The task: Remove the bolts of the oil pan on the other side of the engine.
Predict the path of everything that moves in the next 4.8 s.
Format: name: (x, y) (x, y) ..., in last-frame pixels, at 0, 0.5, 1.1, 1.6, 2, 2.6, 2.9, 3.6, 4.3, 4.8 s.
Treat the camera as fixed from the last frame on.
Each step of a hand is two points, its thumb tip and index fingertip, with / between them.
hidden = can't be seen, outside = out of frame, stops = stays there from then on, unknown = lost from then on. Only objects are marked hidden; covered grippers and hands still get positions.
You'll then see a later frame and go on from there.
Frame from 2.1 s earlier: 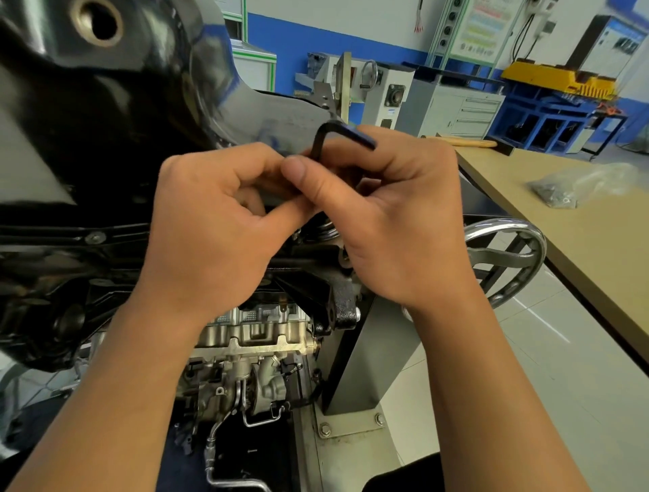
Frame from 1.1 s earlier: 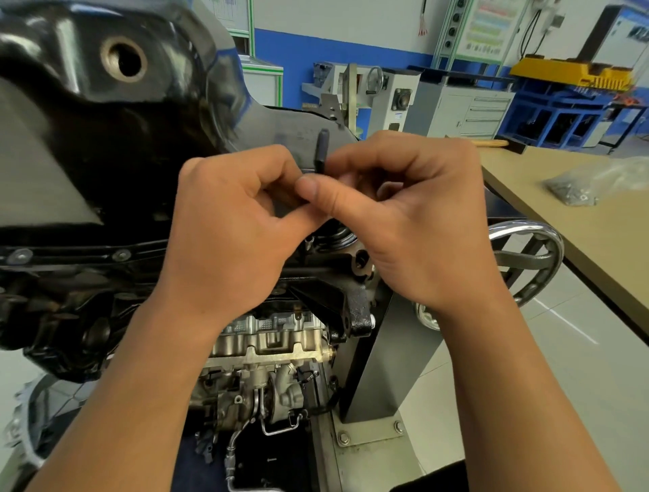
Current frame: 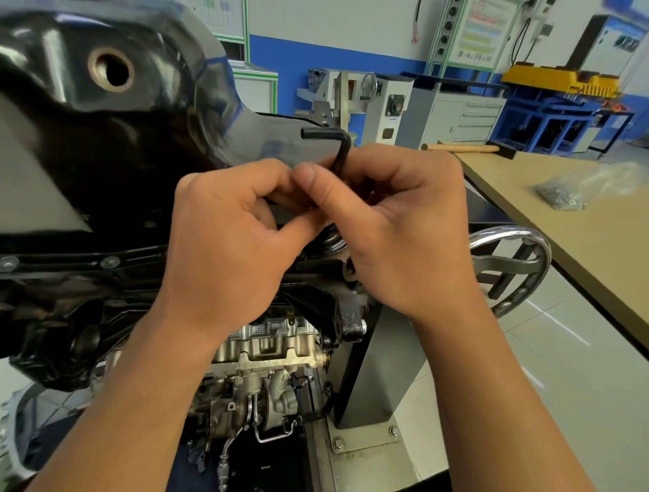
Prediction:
black L-shaped hex key: (337, 166) (317, 169) (322, 158) (325, 163) (324, 160) (334, 164) (349, 160) (330, 163) (325, 158) (335, 162)
left hand: (334, 197)/(321, 207) (329, 201)/(306, 222) (320, 197)/(334, 207) (320, 203)/(331, 211) (321, 194)/(333, 204) (317, 237)/(313, 233) (325, 226)/(308, 235) (326, 198)/(316, 213) (335, 183)/(332, 196) (312, 248)/(317, 223)
right hand: (306, 169)/(304, 184) (296, 174)/(313, 203) (307, 173)/(299, 190) (305, 172)/(298, 182) (307, 170)/(305, 184) (330, 164)/(320, 186) (346, 164)/(326, 174) (309, 170)/(299, 178) (307, 169)/(303, 179) (321, 159)/(314, 172)

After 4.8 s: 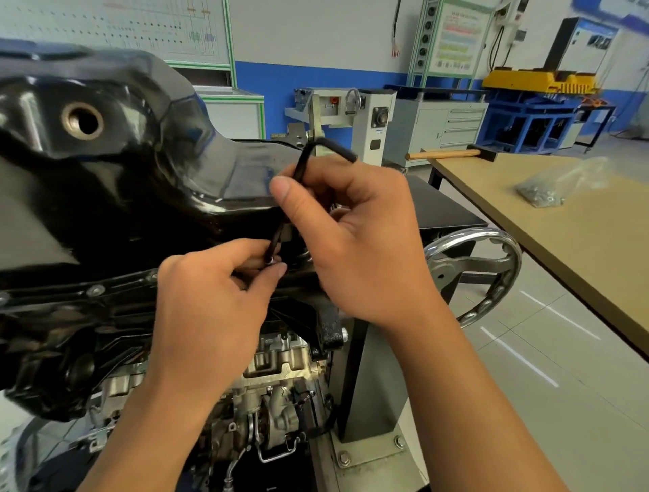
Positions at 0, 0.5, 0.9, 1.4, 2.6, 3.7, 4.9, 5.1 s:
black L-shaped hex key: (294, 185) outside outside outside (347, 161) (347, 167) (354, 167) (354, 172)
small silver bolt: (273, 262) outside outside hidden hidden hidden hidden hidden
left hand: (286, 263)/(288, 241) outside outside (638, 210)/outside (343, 202)/(334, 200) (347, 205)/(325, 213) (359, 205)/(353, 214) (365, 203)/(348, 208)
right hand: (281, 183)/(276, 195) outside outside outside (329, 170)/(331, 195) (333, 173)/(337, 202) (347, 178)/(340, 159) (339, 183)/(342, 168)

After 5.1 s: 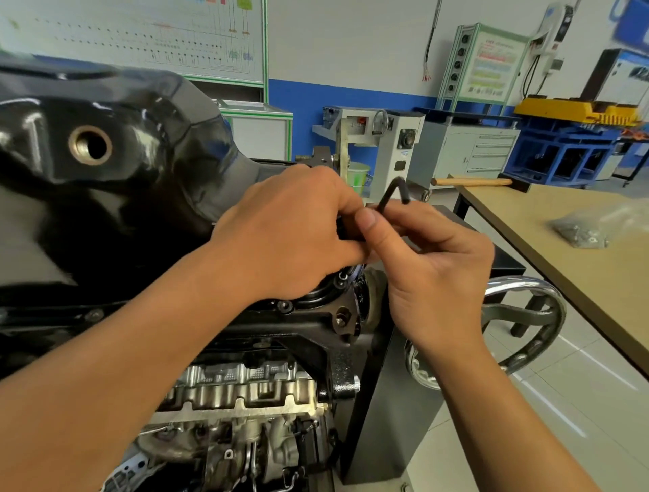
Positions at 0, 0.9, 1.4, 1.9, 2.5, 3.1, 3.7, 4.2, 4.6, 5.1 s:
black L-shaped hex key: (380, 208) (385, 206) (387, 202) (389, 204) (384, 198) (389, 203) (398, 199) (398, 197) (401, 201) (394, 204)
left hand: (390, 243)/(370, 247) (389, 240)/(378, 245) (397, 240)/(369, 242) (406, 242)/(382, 241) (388, 240)/(376, 255) (399, 244)/(378, 242) (393, 237)/(373, 242) (397, 241)/(378, 246) (398, 244)/(371, 248) (390, 241)/(367, 253)
right hand: (363, 218)/(367, 203) (369, 211)/(373, 191) (368, 208)/(371, 190) (370, 205)/(371, 186) (374, 203)/(357, 175) (374, 203)/(360, 179) (378, 200)/(362, 180) (383, 197)/(358, 187) (379, 197)/(361, 184) (375, 200)/(348, 192)

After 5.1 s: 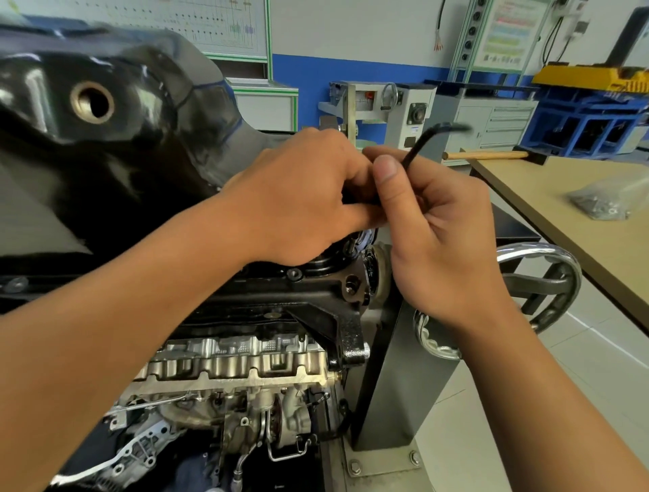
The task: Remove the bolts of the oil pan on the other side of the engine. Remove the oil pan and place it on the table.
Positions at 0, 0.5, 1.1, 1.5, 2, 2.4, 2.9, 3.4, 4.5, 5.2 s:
black L-shaped hex key: (405, 165) (392, 152) (424, 182) (491, 213) outside outside outside outside hidden hidden
black oil pan: (107, 158) (107, 158) (107, 158) (107, 158) (107, 158) (107, 158) (107, 158) (107, 158) (107, 158) (39, 92)
small silver bolt: hidden hidden (365, 253) (379, 192) (590, 259) outside outside outside hidden hidden
left hand: (401, 204)/(376, 219) (409, 216)/(370, 218) (382, 261)/(373, 247) (396, 195)/(373, 212) (599, 273)/(600, 308) outside outside outside outside outside
right hand: (385, 162)/(357, 155) (386, 162)/(356, 170) (429, 155)/(404, 156) (486, 182)/(457, 182) outside/(634, 267) outside outside outside outside (107, 177)/(156, 36)

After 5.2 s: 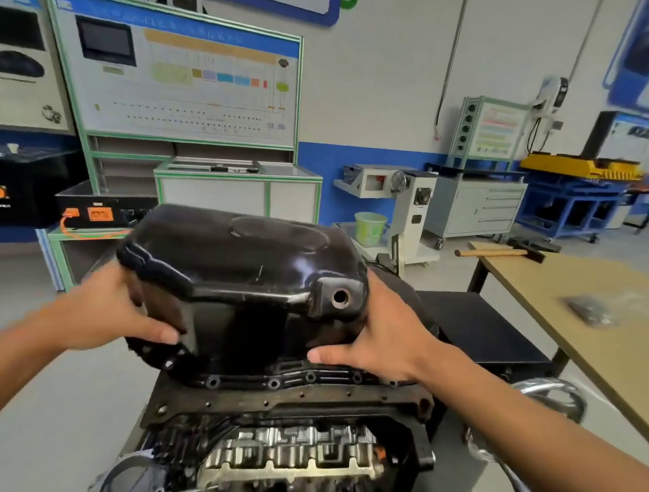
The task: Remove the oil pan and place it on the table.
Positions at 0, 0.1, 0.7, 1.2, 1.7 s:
black oil pan: (259, 296) (272, 267) (646, 352) outside outside
left hand: (172, 360)/(173, 307) (189, 320)/(213, 255) outside outside outside
right hand: (308, 359)/(326, 265) (333, 334)/(347, 247) outside outside outside

